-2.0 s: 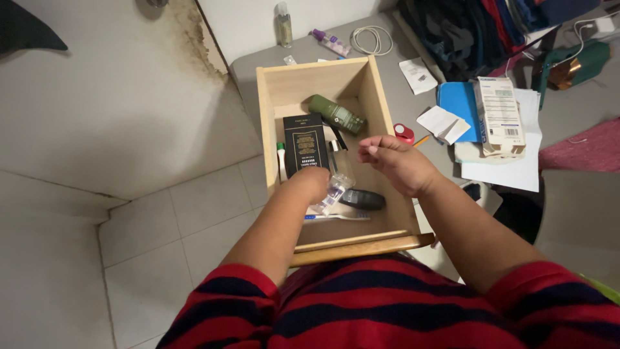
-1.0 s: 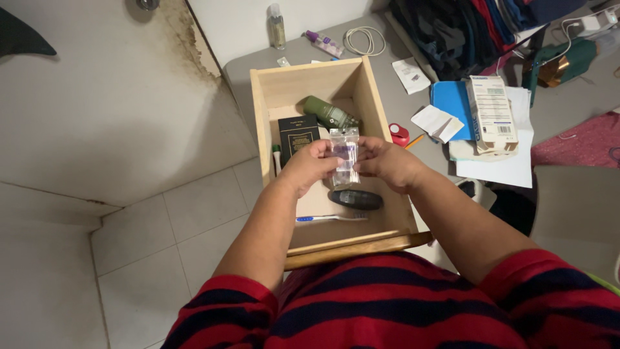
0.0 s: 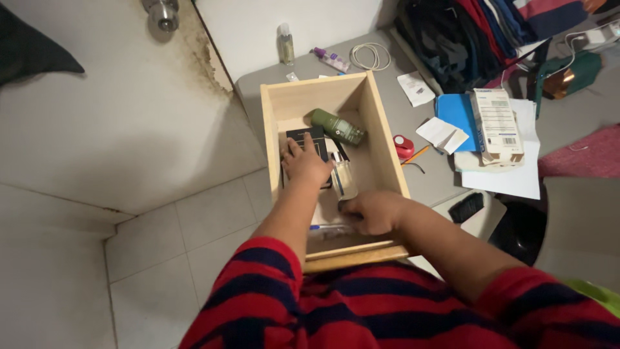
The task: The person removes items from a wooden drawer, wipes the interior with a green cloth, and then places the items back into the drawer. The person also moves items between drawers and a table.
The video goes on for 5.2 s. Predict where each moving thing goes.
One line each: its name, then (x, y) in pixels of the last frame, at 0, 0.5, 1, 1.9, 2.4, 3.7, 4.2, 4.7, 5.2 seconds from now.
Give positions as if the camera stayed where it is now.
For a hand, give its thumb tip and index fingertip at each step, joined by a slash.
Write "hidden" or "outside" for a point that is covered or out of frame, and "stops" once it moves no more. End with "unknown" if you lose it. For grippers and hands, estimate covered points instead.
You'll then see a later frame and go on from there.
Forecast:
olive green bottle: (336, 127) (327, 119) (342, 87) (447, 115) (455, 79) (453, 85) stops
black box with gold print: (308, 153) (315, 151) (313, 149) (343, 130) (444, 81) (412, 94) stops
white glue bottle with green cap: (294, 176) (294, 176) (294, 176) (294, 176) (294, 176) (310, 190) (323, 167) (441, 142) hidden
clear glass perfume bottle: (343, 176) (343, 176) (343, 176) (343, 176) hidden (359, 171) (372, 139) (468, 142) (445, 144)
left hand: (334, 163)/(305, 134) (331, 170)/(312, 140) (339, 175)/(316, 140) (341, 113)/(337, 99) (443, 63)/(415, 54) (324, 166)/(321, 164) (335, 161)/(321, 123) (432, 143)/(442, 127) (426, 137)/(431, 131)
right hand: (355, 231)/(345, 217) (342, 140)/(342, 127) (339, 119)/(353, 85) (442, 123)/(454, 112) (438, 94)/(452, 81) (352, 173)/(353, 156) (359, 148)/(361, 108) (459, 152)/(473, 141) (436, 159)/(451, 140)

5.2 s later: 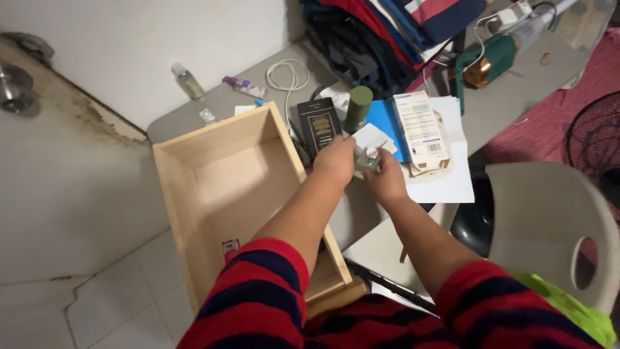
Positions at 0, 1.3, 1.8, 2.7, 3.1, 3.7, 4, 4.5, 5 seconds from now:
lime green cloth: (570, 308) (570, 308) (570, 308) (570, 308) (570, 308) (570, 308) (570, 308) (570, 308) (544, 310)
small clear plastic packet: (266, 293) (266, 293) (290, 263) (318, 130) (320, 129) (310, 122) stops
clear glass perfume bottle: (367, 161) hidden hidden (349, 150) stops
dark gray deodorant bottle: hidden (336, 129) (341, 123) (326, 114) stops
blue and white toothbrush: (274, 280) (274, 280) (289, 201) (307, 100) (301, 116) (319, 114) stops
red toothpaste tube: (231, 250) hidden hidden (323, 149) (327, 146) (332, 133) stops
left hand: (347, 157)/(351, 150) (270, 228)/(272, 229) (281, 256)/(282, 249) (323, 105)/(316, 110) (313, 109)/(287, 105) (397, 250)/(406, 222) (450, 342)/(469, 307) (518, 343)/(516, 309) (470, 322)/(468, 305)
right hand: (365, 174)/(377, 150) (341, 143)/(343, 128) (339, 142)/(348, 119) (369, 166)/(360, 159) (361, 175)/(353, 170) (408, 230)/(397, 229) (478, 297)/(476, 292) (545, 334)/(553, 324) (556, 313)/(551, 315)

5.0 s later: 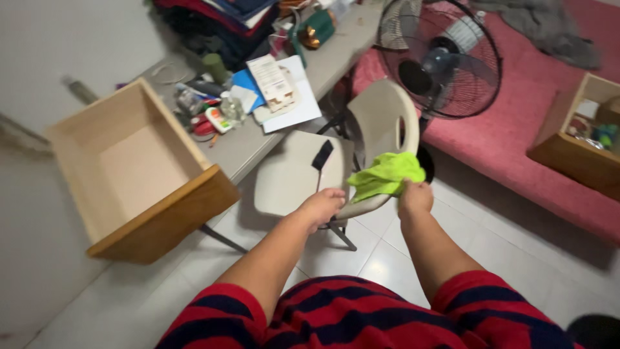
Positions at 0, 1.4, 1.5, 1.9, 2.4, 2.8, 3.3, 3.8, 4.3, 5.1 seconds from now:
wooden drawer: (136, 174) (136, 174) (136, 174) (136, 174) (136, 174) (180, 185) (190, 190) (189, 185) (192, 186) (188, 191)
lime green cloth: (387, 174) (25, 324) (42, 292) outside (95, 145) (138, 147) (140, 155) (100, 168) (109, 166) (108, 201)
left hand: (343, 203)/(345, 197) outside outside outside (93, 138)/(115, 119) (101, 106)/(98, 92) (97, 120)/(104, 114) stops
right hand: (405, 180)/(408, 186) (65, 257)/(52, 237) (96, 227)/(83, 214) (45, 158)/(50, 127) (152, 138)/(148, 134) (159, 135)/(164, 138) (133, 163)/(164, 146) (116, 191)/(102, 178) (110, 187)/(100, 181) (118, 207)/(122, 209)

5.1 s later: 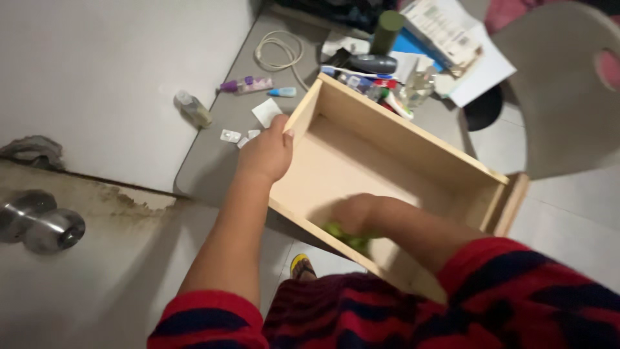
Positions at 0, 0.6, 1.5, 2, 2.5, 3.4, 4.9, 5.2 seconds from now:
wooden drawer: (387, 189) (402, 180) (400, 183) (399, 183) (396, 192) (393, 198) (395, 181) (401, 184)
lime green cloth: (347, 233) (324, 175) (323, 184) (320, 144) (415, 195) (412, 261) (382, 181) (327, 120)
left hand: (290, 134)/(285, 124) (293, 131)/(289, 121) (297, 130)/(293, 120) (296, 137)/(291, 115) (300, 136)/(296, 117) stops
right hand: (346, 233)/(333, 230) (310, 179)/(306, 145) (323, 184)/(305, 175) (317, 173)/(299, 164) (409, 184)/(402, 167) (399, 255)/(397, 252) (364, 177)/(373, 154) (343, 106)/(327, 102)

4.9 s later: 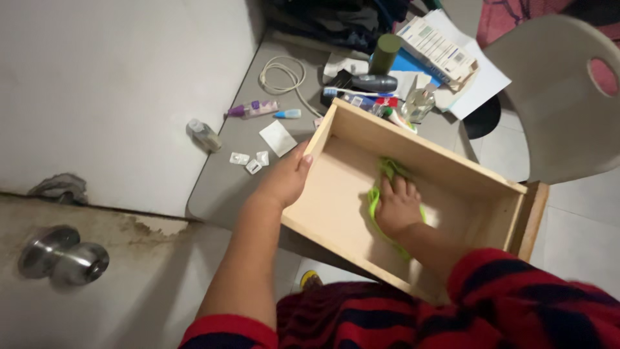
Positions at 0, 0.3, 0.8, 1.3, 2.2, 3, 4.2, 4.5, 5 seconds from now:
wooden drawer: (407, 202) (413, 205) (417, 208) (407, 206) (403, 197) (400, 201) (421, 203) (430, 207) (410, 195)
lime green cloth: (392, 202) (337, 143) (337, 172) (433, 153) (372, 252) (498, 308) (339, 213) (366, 216) (365, 220)
left hand: (309, 155)/(309, 139) (305, 150)/(308, 144) (319, 158)/(314, 152) (313, 170)/(312, 137) (307, 175)/(300, 140) (294, 204)/(286, 185) (310, 214)/(300, 181) (310, 221)/(305, 186) (303, 207)/(296, 165)
right hand: (375, 198)/(382, 175) (352, 130)/(337, 126) (342, 173)/(336, 161) (427, 175)/(436, 128) (348, 269)/(335, 245) (511, 271)/(514, 261) (312, 237)/(314, 223) (380, 226)/(388, 221) (366, 232)/(371, 217)

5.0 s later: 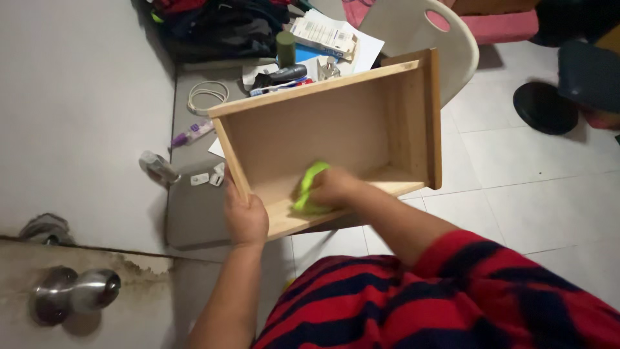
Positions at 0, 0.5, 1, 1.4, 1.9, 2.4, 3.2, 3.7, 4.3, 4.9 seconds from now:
wooden drawer: (325, 143) (319, 137) (328, 139) (329, 143) (343, 141) (337, 140) (323, 153) (324, 160) (322, 157) (370, 166)
lime green cloth: (310, 188) (354, 161) (355, 124) (355, 104) (265, 127) (278, 168) (360, 178) (290, 207) (296, 208) (471, 92)
left hand: (248, 195)/(224, 162) (247, 197)/(222, 165) (250, 196)/(226, 164) (249, 195)/(224, 164) (251, 194)/(227, 163) (250, 193)/(224, 166) (244, 197)/(224, 164) (245, 195)/(231, 166) (270, 243)/(271, 216) (307, 181)/(300, 179)
right hand: (314, 196)/(315, 185) (355, 178)/(356, 163) (338, 157)/(340, 137) (358, 133)/(361, 111) (243, 164)/(240, 144) (268, 207)/(275, 202) (354, 173)/(359, 162) (289, 239)/(291, 208) (297, 234)/(305, 208) (539, 84)/(492, 68)

